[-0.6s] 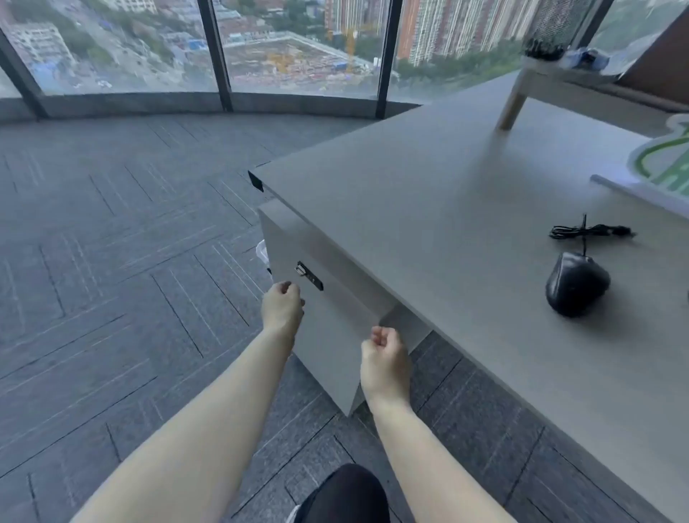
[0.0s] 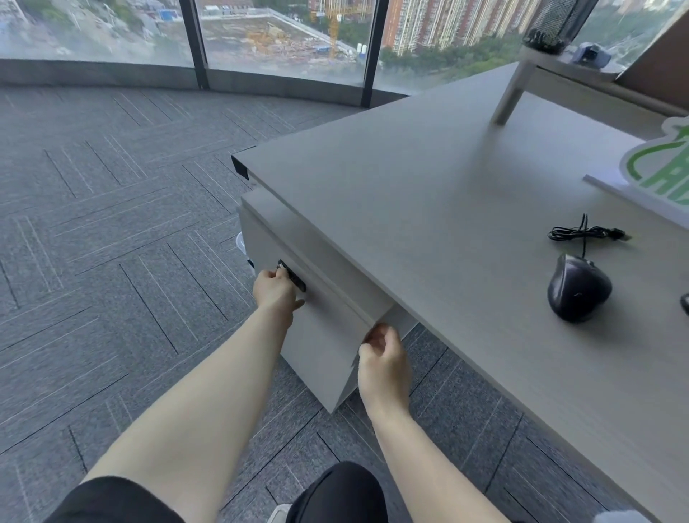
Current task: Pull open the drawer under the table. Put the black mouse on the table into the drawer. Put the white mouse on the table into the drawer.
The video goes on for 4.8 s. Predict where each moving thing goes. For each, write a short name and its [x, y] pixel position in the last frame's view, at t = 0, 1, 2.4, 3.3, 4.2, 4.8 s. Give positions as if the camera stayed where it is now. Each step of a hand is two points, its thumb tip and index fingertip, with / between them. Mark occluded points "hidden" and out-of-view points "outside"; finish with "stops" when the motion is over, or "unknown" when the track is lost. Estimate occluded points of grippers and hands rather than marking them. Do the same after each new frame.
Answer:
gray cabinet drawer: [301, 275] [207, 370] [204, 365] stops
black wired mouse: [578, 288] [578, 288] [610, 196] [203, 320] [208, 372] [208, 372]
black wired mouse: [686, 303] hidden outside [265, 315] [272, 345] [272, 345]
left hand: [282, 273]/[287, 277] [55, 416]/[72, 410] [601, 218]/[579, 155] [219, 323]/[188, 301] [374, 290]/[379, 263] outside
right hand: [367, 347]/[363, 331] outside [675, 252]/[678, 237] [257, 320]/[253, 313] [479, 287]/[451, 276] outside

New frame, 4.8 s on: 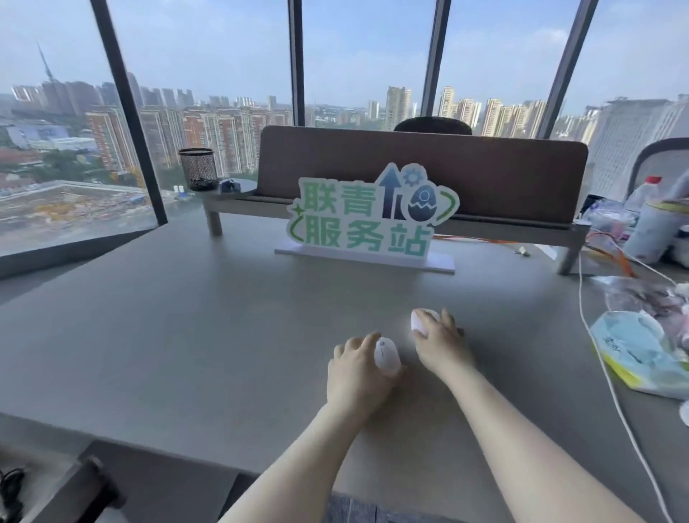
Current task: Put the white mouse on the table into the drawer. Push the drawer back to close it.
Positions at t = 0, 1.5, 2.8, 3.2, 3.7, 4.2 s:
gray cabinet drawer: [38, 491] [38, 491] outside outside [51, 459] [60, 443]
white wireless mouse: [386, 355] hidden outside outside hidden hidden
white wireless mouse: [424, 321] outside outside outside hidden hidden
left hand: [400, 366]/[380, 333] outside outside outside outside outside/[22, 453]
right hand: [419, 332]/[417, 315] outside outside outside [47, 501]/[117, 450] [78, 470]/[107, 460]

